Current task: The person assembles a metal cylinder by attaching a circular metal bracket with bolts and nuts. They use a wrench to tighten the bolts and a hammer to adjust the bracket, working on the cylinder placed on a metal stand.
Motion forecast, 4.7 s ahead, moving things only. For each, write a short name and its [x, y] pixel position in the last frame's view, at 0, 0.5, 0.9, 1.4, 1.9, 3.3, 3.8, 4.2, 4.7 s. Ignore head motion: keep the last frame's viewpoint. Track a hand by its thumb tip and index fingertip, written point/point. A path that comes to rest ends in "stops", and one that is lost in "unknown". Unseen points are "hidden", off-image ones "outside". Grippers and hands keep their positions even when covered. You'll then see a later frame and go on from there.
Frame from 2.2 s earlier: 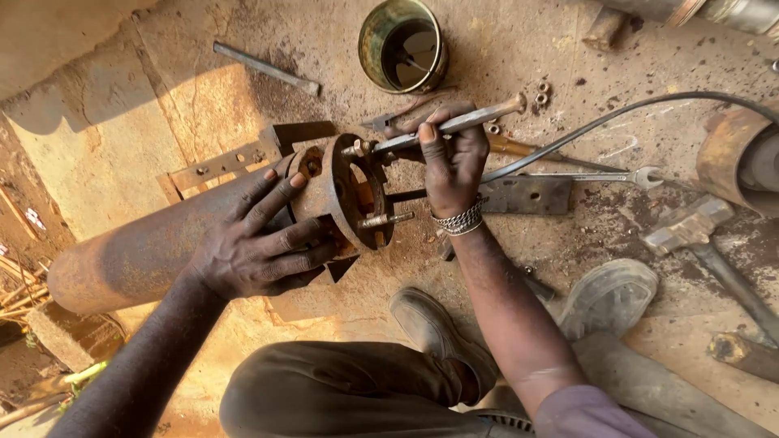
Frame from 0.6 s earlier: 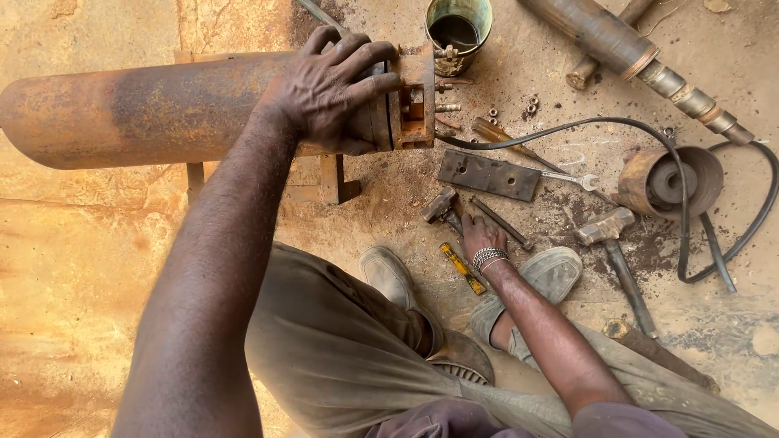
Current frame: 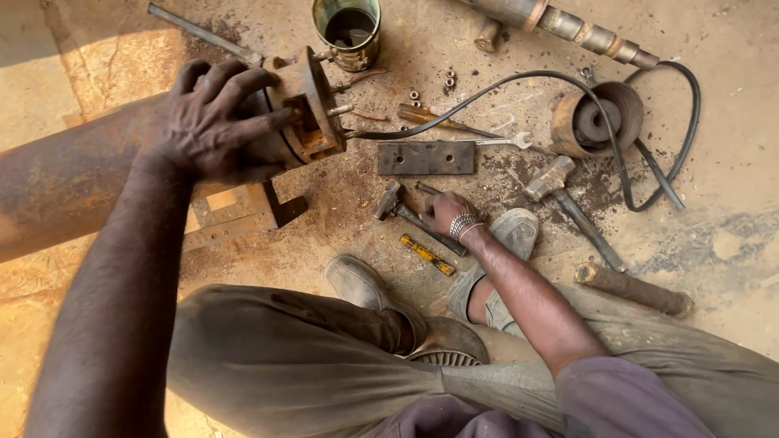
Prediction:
rusty metal cylinder with end bracket: [116, 164] [104, 146] [91, 157] [106, 156] [105, 159] [103, 162] [168, 132] [181, 130] [180, 134]
small oily brush: hidden hidden hidden outside [397, 5] [388, 67] [326, 114] [320, 120] [313, 124]
left hand: [275, 184]/[301, 113] [282, 182]/[302, 109] [283, 188]/[302, 115] [287, 182]/[307, 105] [286, 176]/[309, 98] [279, 180]/[296, 102] [265, 187]/[270, 120] stops
right hand: [424, 220]/[426, 203] [358, 11]/[349, 11] outside/[372, 10] [406, 9]/outside [409, 8]/[417, 20] [404, 73]/[409, 72] [325, 108]/[323, 107] [318, 117]/[322, 119] [323, 123]/[322, 124]

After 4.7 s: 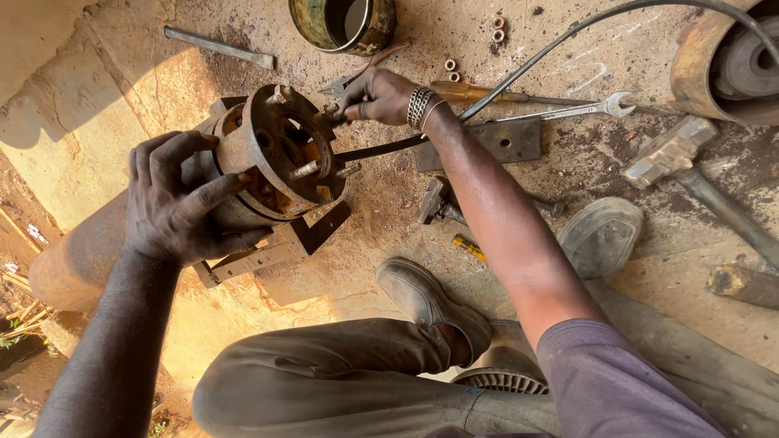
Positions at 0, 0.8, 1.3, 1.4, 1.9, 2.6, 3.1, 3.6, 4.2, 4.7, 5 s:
rusty metal cylinder with end bracket: [161, 213] [153, 228] [137, 249] [129, 259] [116, 276] [97, 238] [116, 225] [154, 227] [140, 234] [119, 241] [103, 267]
small oily brush: [341, 114] [343, 169] [415, 139] [361, 150] [304, 179] [247, 64] [256, 14] outside stops
small steel nut: [498, 35] [498, 35] [498, 35] [498, 35] [498, 35] [498, 35] [498, 35] [498, 35] [505, 22] [450, 44] [357, 94]
left hand: [271, 231]/[247, 171] [259, 186]/[240, 139] [276, 201]/[253, 121] [281, 202]/[251, 118] [294, 194]/[248, 108] [193, 163]/[143, 127] [195, 170]/[152, 139] [200, 169]/[166, 151] [208, 141]/[175, 128] [212, 127]/[188, 111] [191, 112]/[169, 72]
right hand: [346, 116]/[346, 116] [344, 169]/[351, 172] [433, 151]/[438, 145] [410, 151]/[410, 145] [349, 173]/[347, 167] [245, 19]/[242, 39] outside outside [506, 37]/[506, 0] [453, 47]/[447, 28] [384, 75]/[377, 52]

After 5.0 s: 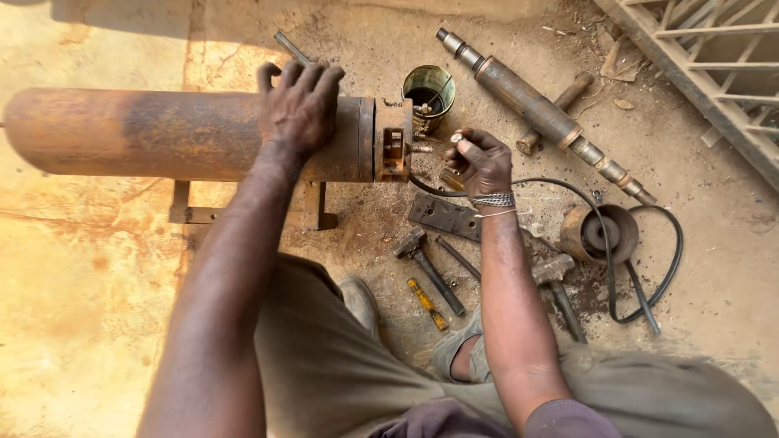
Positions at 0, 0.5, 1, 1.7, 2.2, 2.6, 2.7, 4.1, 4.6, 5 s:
rusty metal cylinder with end bracket: [207, 135] [223, 151] [224, 141] [226, 137] [227, 136] [225, 136] [225, 135] [197, 154] stops
silver combination wrench: [513, 223] [513, 223] [513, 223] [513, 223] [513, 223] [513, 223] [513, 223] [513, 223] [510, 219] [556, 218]
small steel nut: [456, 139] hidden hidden hidden hidden hidden hidden [440, 165] hidden hidden
left hand: [330, 92]/[343, 65] [397, 200]/[405, 188] [399, 131]/[391, 121] [394, 117]/[395, 96] [383, 135]/[408, 87] [382, 140]/[410, 90] [383, 143]/[408, 89] [400, 128]/[417, 131] [319, 139]/[327, 152] [386, 137]/[379, 120]
right hand: [463, 142]/[462, 130] [399, 195]/[393, 187] [434, 140]/[434, 139] [386, 126]/[427, 86] [370, 130]/[432, 72] [382, 133]/[430, 83] [378, 126]/[433, 75] [462, 125]/[466, 89] [506, 220]/[514, 200] [573, 239]/[580, 232]

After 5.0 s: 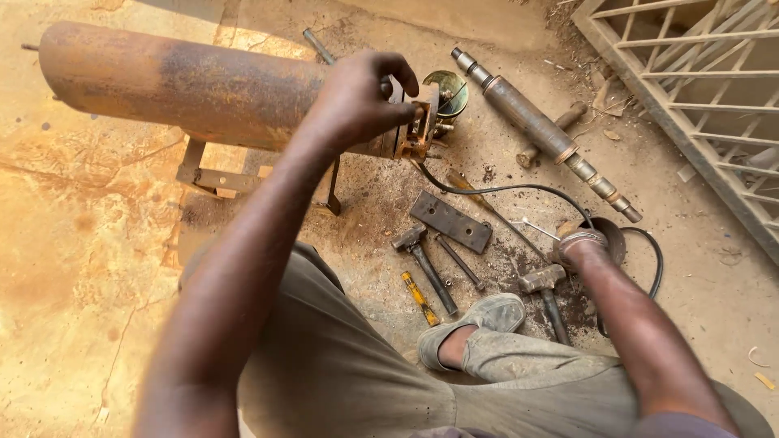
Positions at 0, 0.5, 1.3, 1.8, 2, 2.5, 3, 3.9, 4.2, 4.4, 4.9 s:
rusty metal cylinder with end bracket: [231, 97] [228, 90] [218, 88] [225, 90] [229, 89] [228, 92] [226, 89] [242, 99] [244, 100] [240, 97] [234, 95]
silver combination wrench: [548, 232] [456, 192] [500, 136] [479, 64] [464, 169] [461, 166] [529, 95] [461, 106] [456, 108] [457, 109] [515, 109]
left hand: [412, 111]/[406, 95] [420, 113]/[415, 99] [422, 111]/[416, 102] [420, 140]/[415, 100] [409, 176]/[417, 90] [406, 173]/[422, 92] [422, 162]/[419, 109] [410, 138]/[430, 99] [414, 144]/[418, 115] [407, 141]/[411, 106] [414, 172]/[419, 90]
right hand: [563, 253]/[569, 248] [439, 167]/[439, 162] [465, 118]/[463, 119] [445, 101]/[445, 109] [439, 147]/[443, 144] [438, 142]/[441, 143] [496, 115]/[481, 121] [432, 138]/[436, 133] [430, 135]/[436, 135] [430, 135]/[439, 134] [497, 127]/[507, 103]

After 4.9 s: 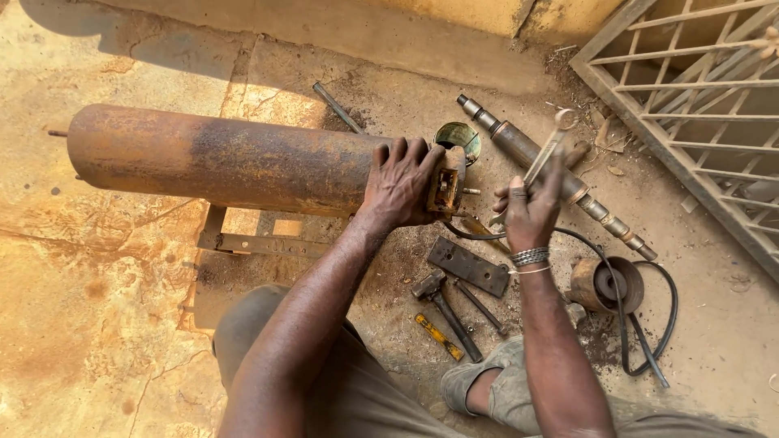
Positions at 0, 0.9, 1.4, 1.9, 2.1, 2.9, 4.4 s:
silver combination wrench: [536, 168] [509, 240] [500, 200] [457, 248] [465, 228] [494, 213] [501, 152]
left hand: [436, 226]/[439, 150] [454, 234]/[459, 183] [466, 228]/[453, 225] [437, 218]/[446, 164] [434, 220]/[444, 159] [435, 225]/[442, 157] [433, 224]/[436, 165]
right hand: [516, 181]/[525, 159] [493, 213]/[478, 217] [492, 183]/[502, 181] [446, 231]/[448, 227] [444, 207]/[451, 198] [472, 190]/[469, 189] [463, 171]/[460, 175]

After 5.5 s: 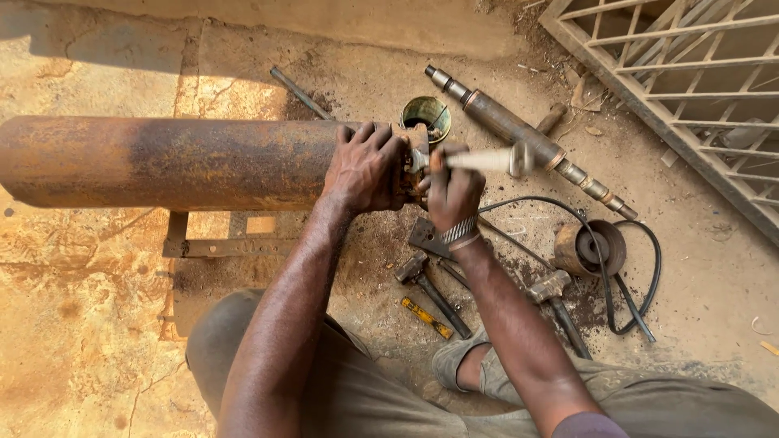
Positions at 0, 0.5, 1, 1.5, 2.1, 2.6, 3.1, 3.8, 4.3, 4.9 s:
silver combination wrench: [472, 159] [472, 151] [469, 156] [462, 159] [493, 182] [458, 156] [426, 222] [435, 218] [441, 213] [427, 223]
right hand: [435, 154]/[433, 154] [441, 150]/[439, 153] [432, 158]/[433, 158] [427, 153]/[424, 155] [461, 163]/[461, 158] [423, 158]/[427, 163] [409, 196]/[416, 190] [413, 187]/[417, 183] [421, 193]/[425, 181] [411, 201]/[416, 191]

